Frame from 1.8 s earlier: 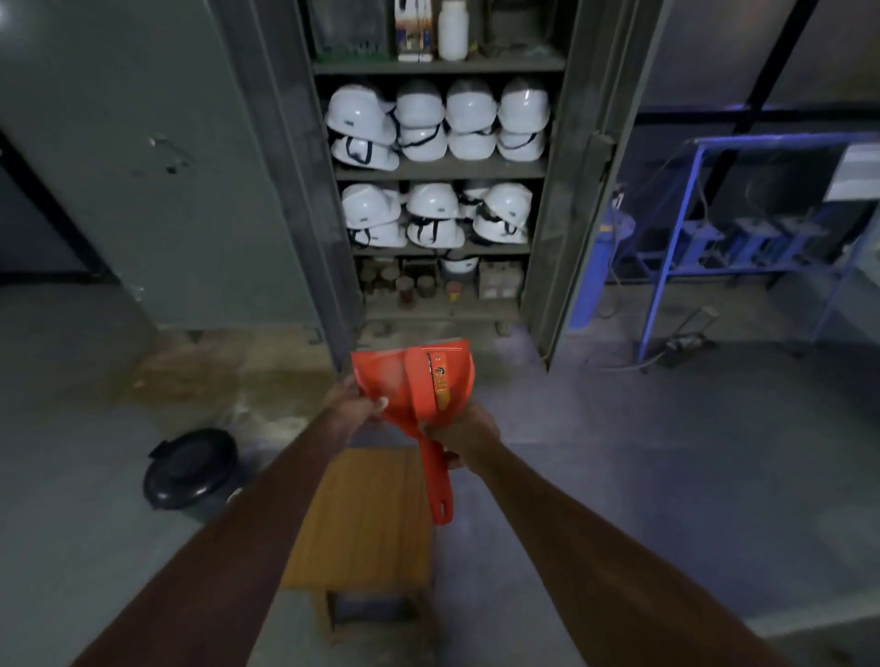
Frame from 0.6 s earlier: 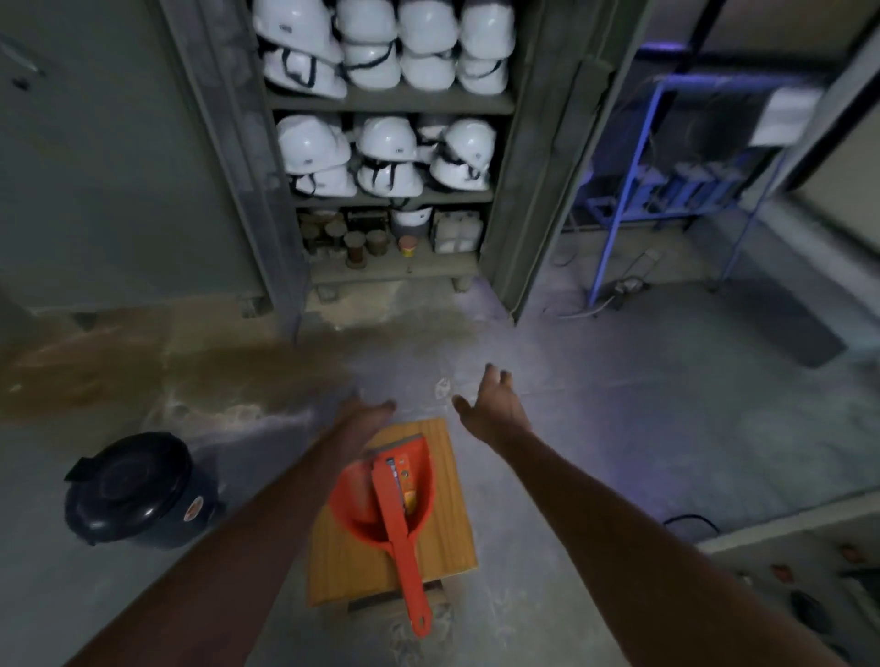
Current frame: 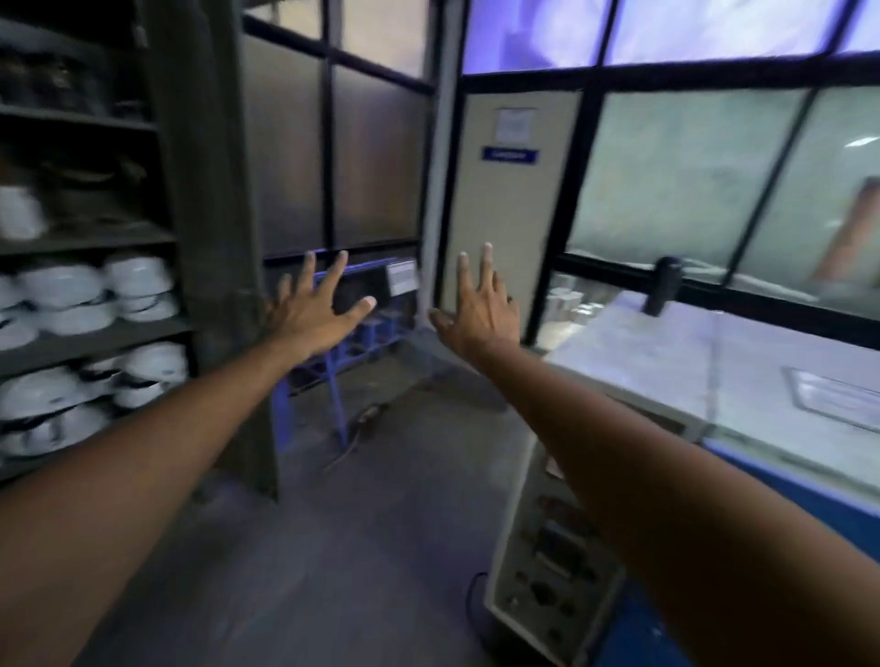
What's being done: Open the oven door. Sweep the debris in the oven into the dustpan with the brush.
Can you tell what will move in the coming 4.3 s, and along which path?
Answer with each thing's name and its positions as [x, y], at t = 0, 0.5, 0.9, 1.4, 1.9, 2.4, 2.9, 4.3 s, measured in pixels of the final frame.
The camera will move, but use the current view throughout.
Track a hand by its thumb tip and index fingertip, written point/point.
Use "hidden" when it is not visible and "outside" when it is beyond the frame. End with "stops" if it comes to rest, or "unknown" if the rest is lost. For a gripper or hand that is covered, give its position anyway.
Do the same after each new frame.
blue oven door: [756, 578] [756, 578] [756, 578] [756, 578] [756, 578] [756, 578] outside hidden
small metal key: hidden [685, 619] [685, 619] [672, 610] [678, 606] [721, 616] [721, 616] hidden
left hand: [384, 300]/[354, 254] [681, 421]/[669, 389] [726, 461]/[725, 443] [729, 458]/[728, 438] [727, 458]/[727, 439] [722, 447]/[729, 429] [700, 473]/[701, 478] [130, 571]/[107, 567]
right hand: [443, 310]/[478, 253] [742, 441]/[783, 432] [711, 582]/[715, 603] [667, 615]/[662, 618] [677, 602]/[679, 622] [806, 485]/[813, 484] [814, 508]/[840, 523] [236, 514]/[241, 500]

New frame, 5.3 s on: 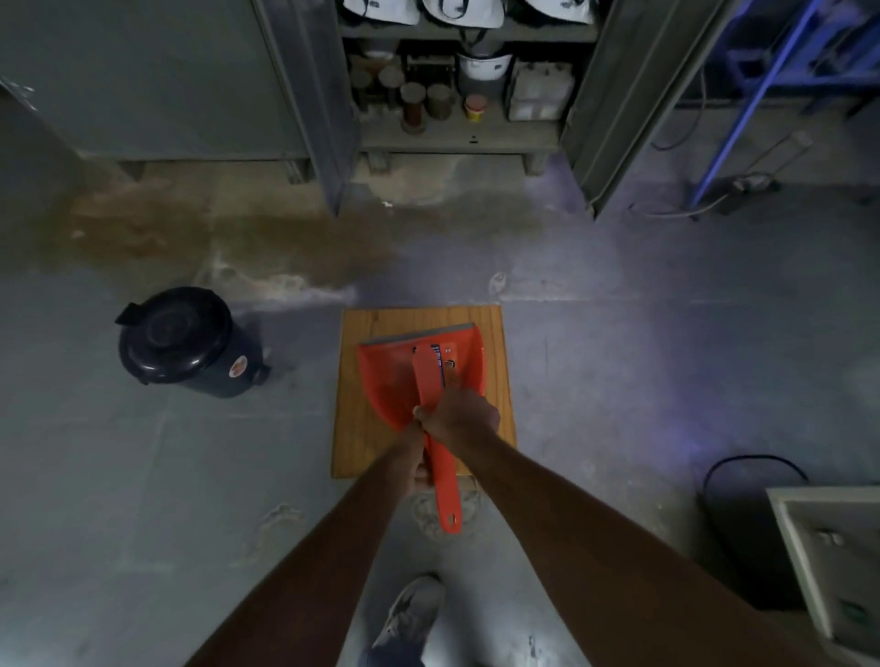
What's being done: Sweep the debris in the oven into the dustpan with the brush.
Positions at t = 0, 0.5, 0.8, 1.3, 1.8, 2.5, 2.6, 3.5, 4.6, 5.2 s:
red plastic dustpan: [413, 374] [564, 439] [735, 636] outside outside outside outside outside outside outside
red hand brush: [435, 413] [587, 486] outside outside outside outside outside outside hidden hidden
right hand: [416, 408]/[448, 387] [566, 475]/[583, 479] outside outside outside outside outside outside unknown

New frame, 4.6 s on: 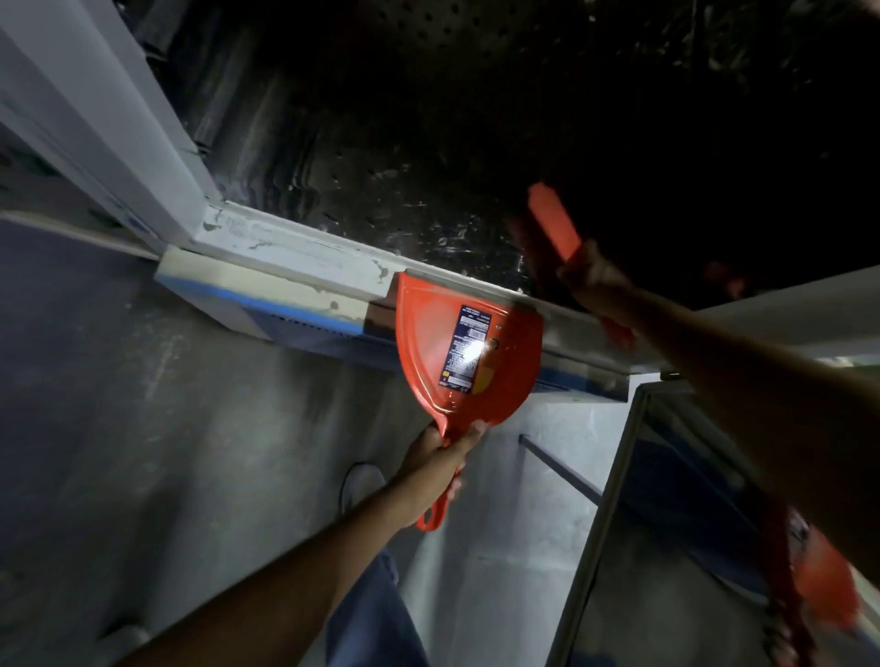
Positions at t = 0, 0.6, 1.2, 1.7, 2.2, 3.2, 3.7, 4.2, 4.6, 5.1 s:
red plastic dustpan: [465, 349] [477, 351] [470, 358] [498, 366] hidden hidden hidden hidden hidden hidden
red hand brush: hidden hidden [558, 296] [630, 322] hidden hidden hidden hidden hidden hidden
left hand: [482, 423]/[467, 442] [492, 428]/[473, 453] [480, 431]/[459, 462] [469, 456]/[426, 477] unknown

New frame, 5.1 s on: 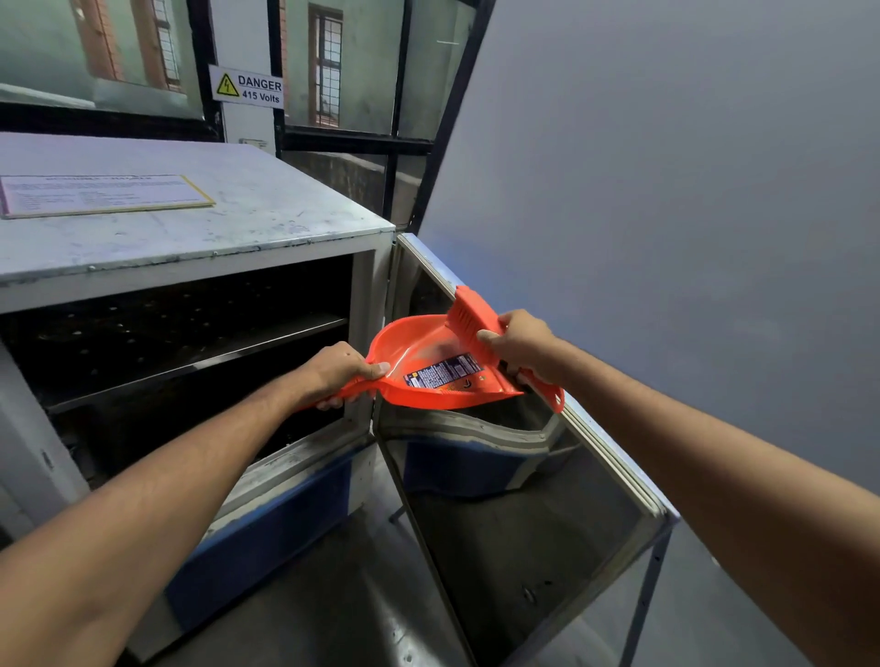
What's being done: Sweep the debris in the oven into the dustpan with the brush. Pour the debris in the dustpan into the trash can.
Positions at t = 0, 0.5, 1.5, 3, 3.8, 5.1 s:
red plastic dustpan: [439, 367] [450, 393] outside hidden hidden hidden
red hand brush: [495, 338] [496, 360] outside hidden hidden hidden
left hand: [391, 366]/[370, 395] [398, 394]/[378, 425] outside unknown
right hand: [485, 329]/[498, 336] [481, 354]/[496, 365] outside unknown

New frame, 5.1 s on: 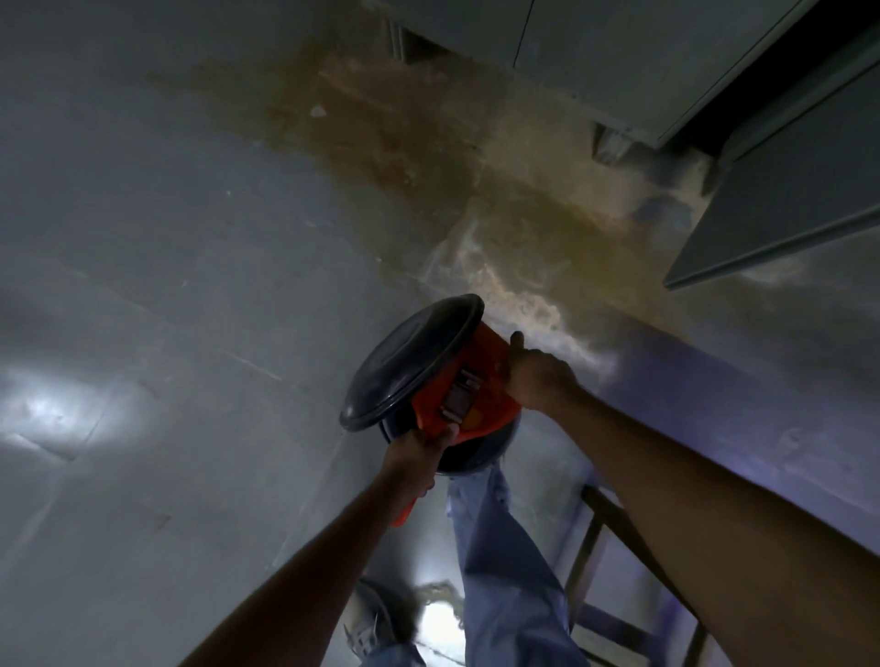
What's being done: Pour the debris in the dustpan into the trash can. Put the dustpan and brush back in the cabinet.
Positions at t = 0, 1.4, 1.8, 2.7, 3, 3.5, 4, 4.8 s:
red plastic dustpan: [462, 393] [465, 417] [469, 410] [868, 557] hidden hidden outside outside
red hand brush: [506, 360] [499, 381] [518, 365] [869, 600] hidden outside outside outside
left hand: [454, 425]/[438, 450] [460, 445]/[448, 472] [465, 433]/[451, 464] [797, 612]/outside unknown
right hand: [500, 367]/[518, 329] [509, 398]/[528, 363] [527, 391]/[541, 360] [869, 590]/[852, 556] unknown

